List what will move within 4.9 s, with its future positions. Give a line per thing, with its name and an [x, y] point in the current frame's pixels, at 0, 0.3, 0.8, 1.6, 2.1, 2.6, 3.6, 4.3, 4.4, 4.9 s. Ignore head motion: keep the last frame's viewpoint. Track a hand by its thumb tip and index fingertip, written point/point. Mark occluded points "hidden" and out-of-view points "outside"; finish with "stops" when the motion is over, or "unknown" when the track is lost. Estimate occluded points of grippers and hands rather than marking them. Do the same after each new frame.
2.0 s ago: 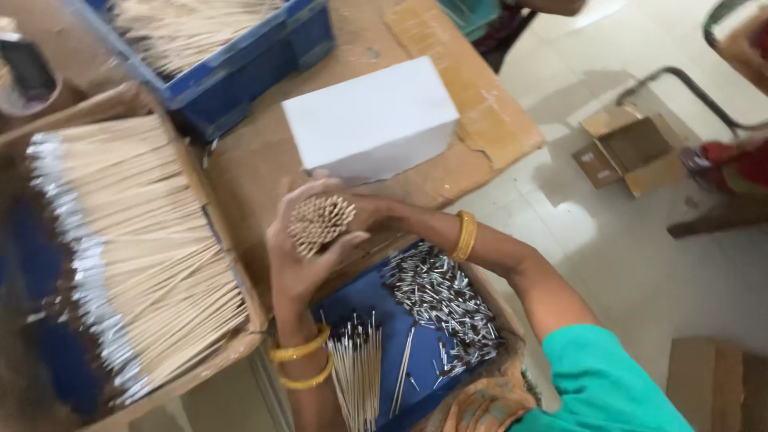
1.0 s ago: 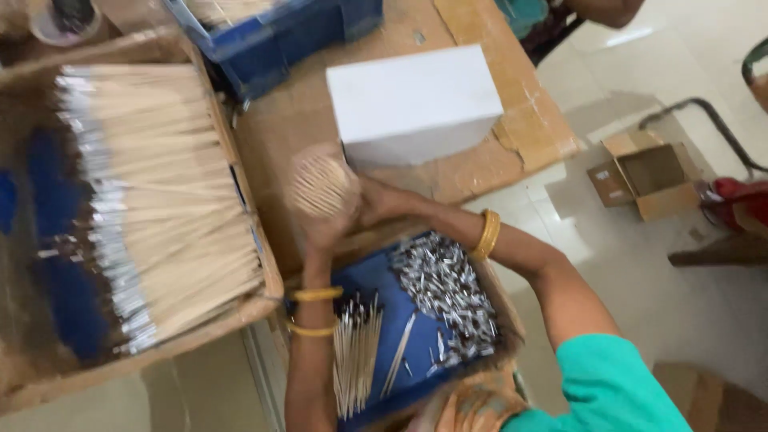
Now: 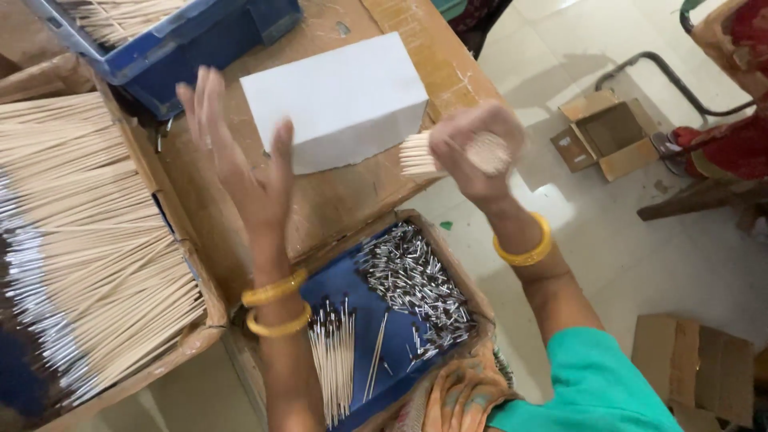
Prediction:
bundle of wooden sticks: [454, 155] [422, 136] [420, 135] [429, 99] [367, 68] [362, 70] [447, 37] [479, 70] [481, 70] [532, 52]
white cardboard box cover: [336, 102] [339, 105] [335, 93] [156, 61] [160, 86] [162, 95] [289, 82] [325, 106] stops
left hand: [289, 120]/[213, 79] [314, 139]/[268, 84] [311, 161]/[254, 111] [151, 173]/[164, 137] [136, 179]/[152, 145] [141, 182]/[154, 149] [224, 148]/[224, 126] [330, 166]/[289, 116] [365, 174]/[332, 134] [466, 176]/[474, 148]
right hand: [418, 158]/[425, 155] [394, 114]/[410, 119] [392, 114]/[410, 121] [429, 59]/[442, 67] [344, 40]/[366, 44] [338, 45]/[358, 49] outside [458, 40]/[476, 47] [458, 40]/[477, 46] outside/[567, 17]

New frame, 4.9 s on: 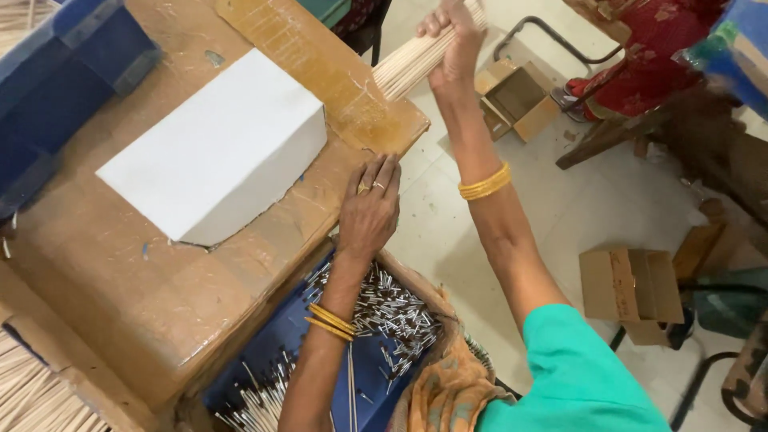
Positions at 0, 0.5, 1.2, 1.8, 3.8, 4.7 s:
bundle of wooden sticks: [426, 52] [347, 56] [370, 75] [396, 96] [472, 307] [336, 419]
left hand: [393, 193]/[393, 162] [392, 191]/[395, 168] [391, 188]/[391, 170] [390, 187]/[390, 178] unknown
right hand: outside/[450, 12] [316, 32]/[331, 33] [347, 56]/[364, 30] [370, 77]/[387, 56] [521, 267]/[515, 273] outside

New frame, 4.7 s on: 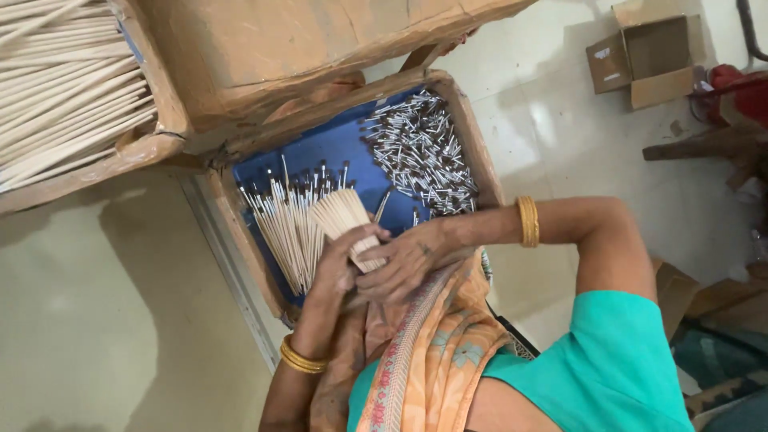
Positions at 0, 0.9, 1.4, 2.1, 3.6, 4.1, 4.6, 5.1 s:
bundle of wooden sticks: [350, 228] [323, 226] [317, 223] [361, 241] [344, 228] [330, 225] [325, 228] [338, 234]
left hand: [370, 232]/[376, 221] [352, 231]/[343, 220] [346, 225]/[345, 214] [359, 232]/[345, 219] [370, 232]/[364, 219] [356, 227]/[347, 214] [355, 233]/[356, 222] [359, 235]/[347, 223]
right hand: [387, 293]/[368, 304] [390, 148]/[379, 137] [380, 157]/[376, 156] [370, 178]/[368, 177] [391, 135]/[378, 116] [384, 128]/[380, 121] [382, 164]/[380, 168] [363, 156]/[369, 155]

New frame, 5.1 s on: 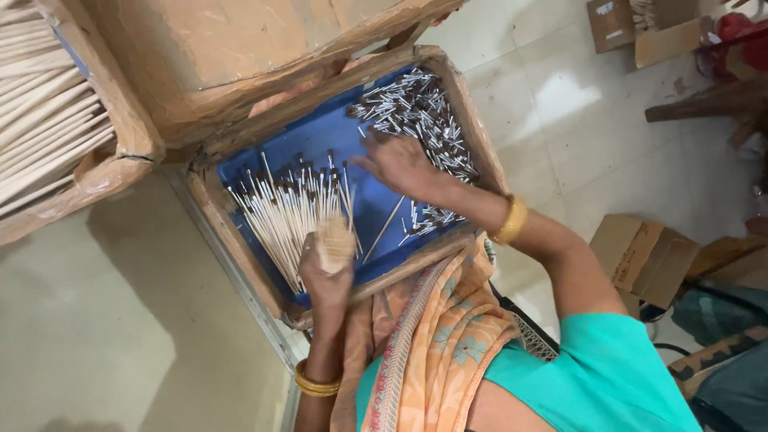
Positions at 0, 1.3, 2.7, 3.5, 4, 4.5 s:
bundle of wooden sticks: [334, 244] [321, 248] [318, 251] [322, 241] [319, 252] [322, 235]
right hand: [356, 165]/[363, 163] [371, 143]/[358, 127] [381, 125]/[371, 111] [366, 190]/[368, 193] [373, 130]/[363, 115] [370, 167]/[370, 167]

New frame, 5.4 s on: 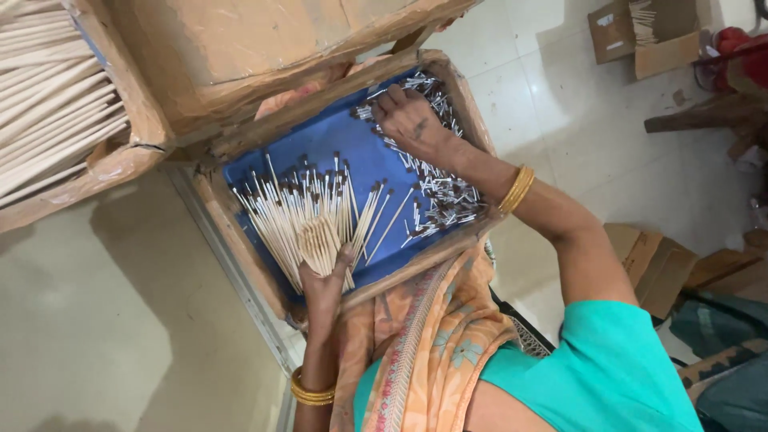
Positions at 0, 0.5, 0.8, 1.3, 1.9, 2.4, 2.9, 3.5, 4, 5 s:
bundle of wooden sticks: [320, 247] [326, 231] [331, 235] [334, 236] [317, 240] [327, 238] [351, 247] [320, 238] stops
left hand: [348, 250]/[339, 243] [355, 234]/[354, 223] [357, 238]/[360, 230] [366, 241]/[362, 232] [345, 240]/[336, 234] [358, 239]/[357, 230] [361, 248]/[347, 234] [350, 236]/[339, 225] [357, 235]/[359, 226] [353, 235]/[338, 227]
right hand: [390, 123]/[384, 109] [378, 157]/[378, 155] [383, 170]/[383, 171] [382, 189]/[384, 190] [383, 132]/[381, 123] [378, 180]/[380, 182] [373, 157]/[371, 155] [372, 132]/[376, 125] [381, 173]/[381, 174] [372, 147]/[372, 145]

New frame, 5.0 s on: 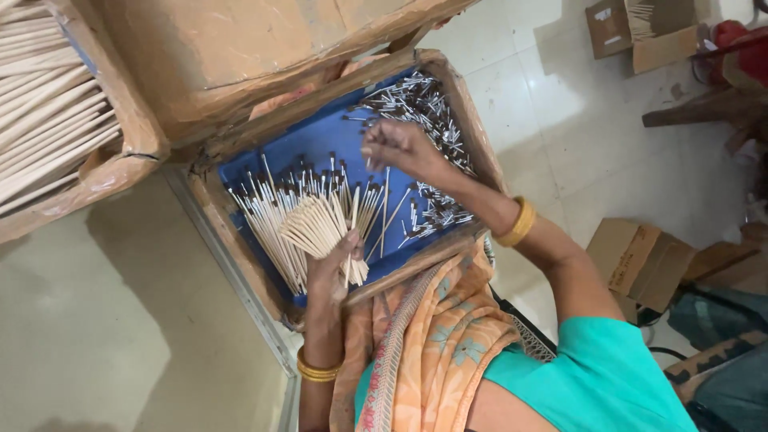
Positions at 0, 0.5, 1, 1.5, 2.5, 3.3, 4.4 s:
bundle of wooden sticks: [320, 235] [326, 239] [326, 243] [322, 246] [323, 235] [307, 247] [317, 243]
wooden brush handle: [353, 226] [359, 240] [360, 245] hidden hidden hidden hidden
left hand: [350, 236]/[336, 229] [359, 239]/[358, 231] [360, 244]/[359, 237] [348, 244]/[334, 235] [358, 235]/[352, 224] [336, 246]/[317, 233] [341, 249]/[331, 242]
right hand: [368, 148]/[368, 146] [378, 184]/[379, 186] [375, 191]/[377, 189] [354, 147]/[353, 133] [362, 183]/[368, 187] [358, 149]/[356, 141] [360, 131]/[357, 120]

